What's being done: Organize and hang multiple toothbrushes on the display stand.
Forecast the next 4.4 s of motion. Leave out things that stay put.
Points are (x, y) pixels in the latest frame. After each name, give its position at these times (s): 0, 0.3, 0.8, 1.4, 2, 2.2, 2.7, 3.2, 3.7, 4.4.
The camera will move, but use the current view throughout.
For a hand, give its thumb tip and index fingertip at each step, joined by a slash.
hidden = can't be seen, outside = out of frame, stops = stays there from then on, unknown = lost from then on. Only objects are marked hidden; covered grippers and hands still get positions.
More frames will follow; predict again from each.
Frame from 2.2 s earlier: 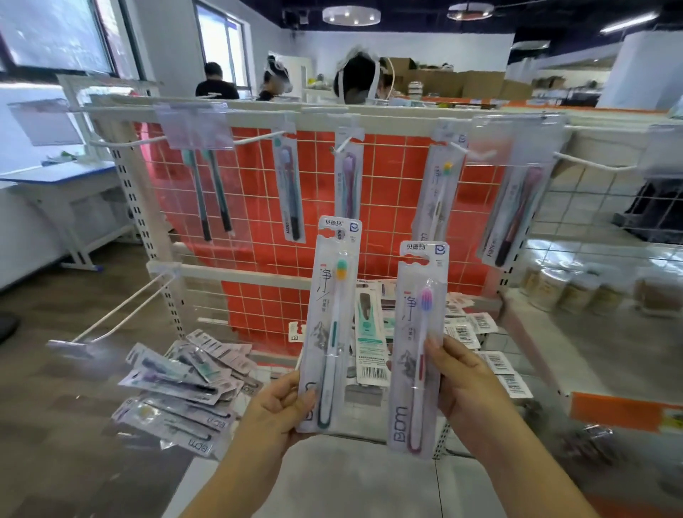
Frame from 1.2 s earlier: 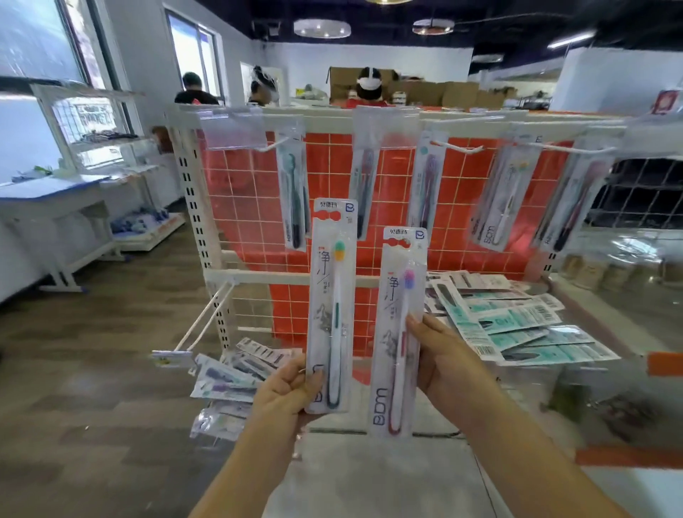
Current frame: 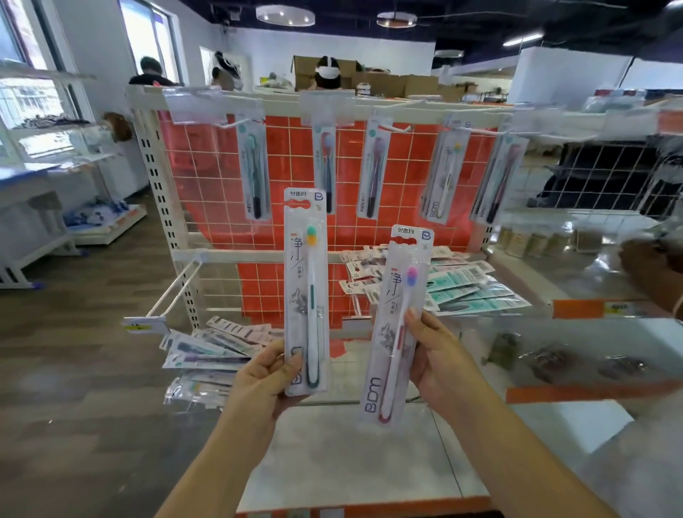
BDM toothbrush pack, green and yellow bristles: (306, 292) (466, 379) outside (446, 448) (405, 450) (406, 439) (420, 443) (454, 411) (450, 372) (423, 317)
BDM toothbrush pack, pink and blue bristles: (396, 326) (474, 361) (575, 422) (449, 435) (421, 419) (421, 404) (430, 408) (461, 408) (455, 377) (449, 356)
left hand: (305, 365)/(312, 343) (396, 430)/(396, 395) outside/(506, 483) (425, 492)/(426, 475) (397, 457)/(389, 434) (394, 445)/(388, 420) (401, 444)/(395, 427) (424, 407)/(427, 399) (430, 373)/(431, 364) (411, 325)/(409, 322)
right hand: (403, 311)/(386, 300) (486, 348)/(473, 338) (602, 411)/(565, 393) (455, 429)/(442, 424) (427, 420)/(415, 411) (428, 406)/(418, 397) (439, 414)/(424, 402) (471, 410)/(459, 402) (463, 378)/(452, 371) (457, 357)/(445, 347)

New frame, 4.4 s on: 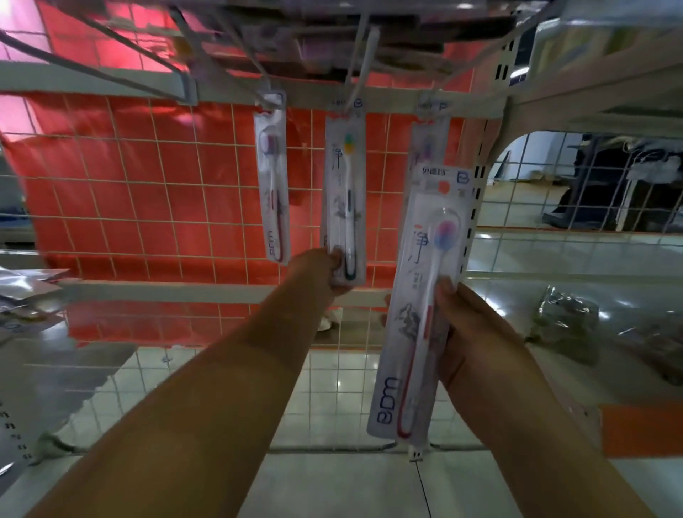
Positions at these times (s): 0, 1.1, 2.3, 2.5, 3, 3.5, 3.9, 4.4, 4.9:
BDM toothbrush pack, green and yellow bristles: (346, 194) hidden (304, 170) (304, 170) (304, 170) (304, 170) hidden hidden hidden
BDM toothbrush pack, pink and blue bristles: (419, 303) (291, 259) (264, 191) (262, 181) (262, 181) (262, 181) hidden hidden hidden
left hand: (343, 257)/(343, 258) (224, 315)/(242, 322) (159, 288)/(159, 312) (145, 299)/(140, 320) (186, 381)/(190, 376) outside unknown
right hand: (436, 282)/(406, 278) (284, 233)/(264, 231) (258, 172)/(247, 193) (244, 231)/(266, 238) (208, 376)/(224, 377) outside unknown

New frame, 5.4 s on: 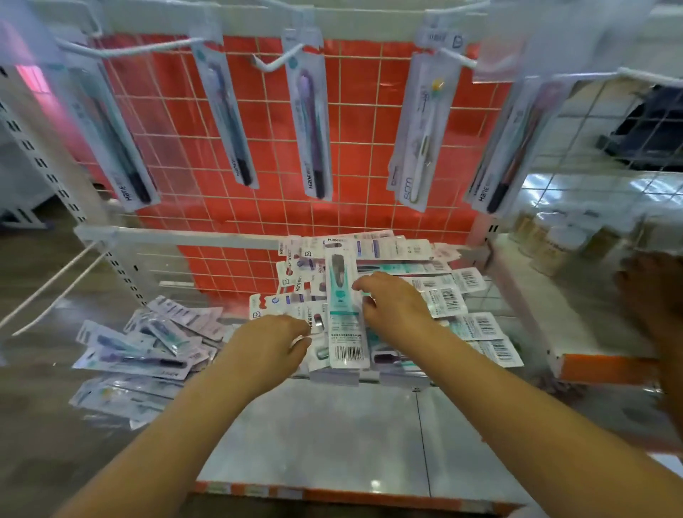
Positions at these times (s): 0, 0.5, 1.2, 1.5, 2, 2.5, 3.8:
Hane green toothbrush pack: (345, 304) (339, 296) (359, 298) (342, 279) (258, 279) (235, 308) (272, 287)
Hane blue toothbrush pack: (429, 302) (429, 302) (429, 302) (429, 302) (429, 302) (369, 314) (334, 301)
left hand: (311, 330)/(313, 326) (306, 336)/(309, 334) (322, 330)/(331, 322) (330, 312)/(331, 292) (283, 333)/(278, 297) (255, 361)/(254, 318) (288, 356)/(295, 299)
right hand: (366, 295)/(352, 278) (320, 321)/(344, 257) (369, 303)/(351, 286) (348, 303)/(342, 270) (360, 290)/(351, 278) (374, 323)/(357, 286) (327, 288)/(299, 258)

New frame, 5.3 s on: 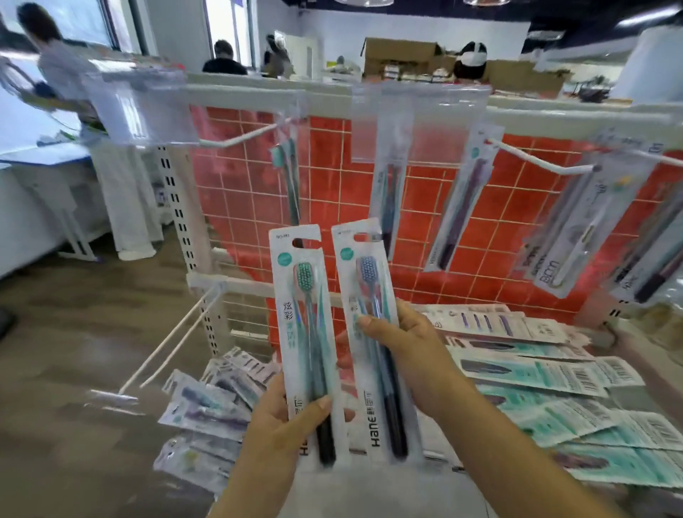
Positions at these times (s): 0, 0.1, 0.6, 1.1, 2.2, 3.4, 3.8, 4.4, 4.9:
Hane green toothbrush pack: (308, 347) (286, 344) (273, 328) (264, 319) (264, 327) (271, 223) (284, 205) (287, 195) (287, 195)
Hane blue toothbrush pack: (376, 342) (358, 295) (386, 226) (396, 202) (386, 190) stops
left hand: (352, 410)/(329, 362) (310, 403)/(303, 357) (280, 376)/(285, 344) (269, 370)/(277, 335) (287, 384)/(283, 356) (236, 370)/(241, 359) (226, 358)/(229, 353) (266, 331)/(266, 323) (399, 357)/(397, 358)
right hand: (358, 318)/(350, 302) (341, 277)/(335, 262) (383, 190)/(371, 203) (389, 163)/(387, 199) (253, 338)/(254, 316) (262, 235)/(260, 225) (282, 198)/(291, 202) (299, 302)/(314, 299) (465, 350)/(456, 346)

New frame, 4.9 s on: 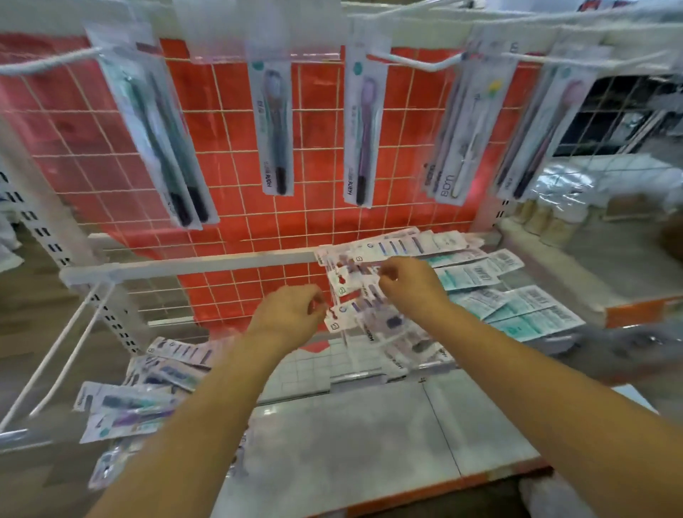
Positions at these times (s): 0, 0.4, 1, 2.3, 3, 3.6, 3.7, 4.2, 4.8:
Hane green toothbrush pack: (470, 312) (436, 335) (445, 320) (429, 281) (439, 218) (454, 221) (454, 224) (434, 234) (334, 262)
Hane blue toothbrush pack: (454, 278) (454, 278) (454, 278) (422, 292) (416, 240) (404, 260) (400, 263) (374, 267) (282, 278)
left hand: (325, 298)/(324, 299) (375, 298)/(376, 298) (367, 293)/(366, 294) (357, 300)/(360, 302) (409, 287)/(393, 259) (406, 294)/(408, 257) (401, 297)/(399, 261) (369, 305)/(375, 274) (282, 319)/(283, 289)
right hand: (384, 274)/(376, 273) (465, 329)/(437, 301) (465, 317)/(460, 321) (433, 292)/(415, 267) (439, 252)/(425, 219) (412, 256)/(409, 228) (409, 257)/(408, 231) (400, 252)/(398, 234) (334, 274)/(329, 255)

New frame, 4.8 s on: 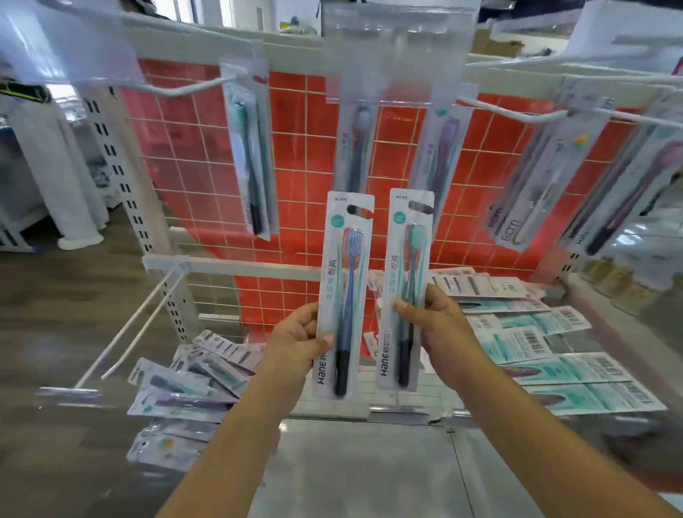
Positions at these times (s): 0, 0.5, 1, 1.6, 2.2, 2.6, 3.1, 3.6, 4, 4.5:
Hane green toothbrush pack: (406, 290) (230, 292) (76, 270) outside (149, 165) (158, 147) stops
Hane blue toothbrush pack: (343, 296) (259, 284) (202, 274) (194, 274) (180, 288) (204, 289) (249, 286) (318, 189) (355, 188) (351, 165)
left hand: (336, 336)/(343, 307) (257, 324)/(260, 296) (203, 313)/(208, 284) (194, 316)/(195, 284) (177, 326)/(185, 293) (201, 325)/(207, 296) (250, 311)/(255, 286) (252, 319)/(262, 319) (251, 319)/(263, 317) (241, 318)/(254, 316)
right hand: (393, 301)/(390, 282) (308, 304)/(308, 285) (253, 285)/(250, 272) (228, 215)/(233, 215) (238, 154)/(247, 176) (280, 213)/(297, 240) (239, 286)/(242, 271) (312, 205)/(321, 183) (356, 200)/(384, 153) (359, 163)/(376, 129)

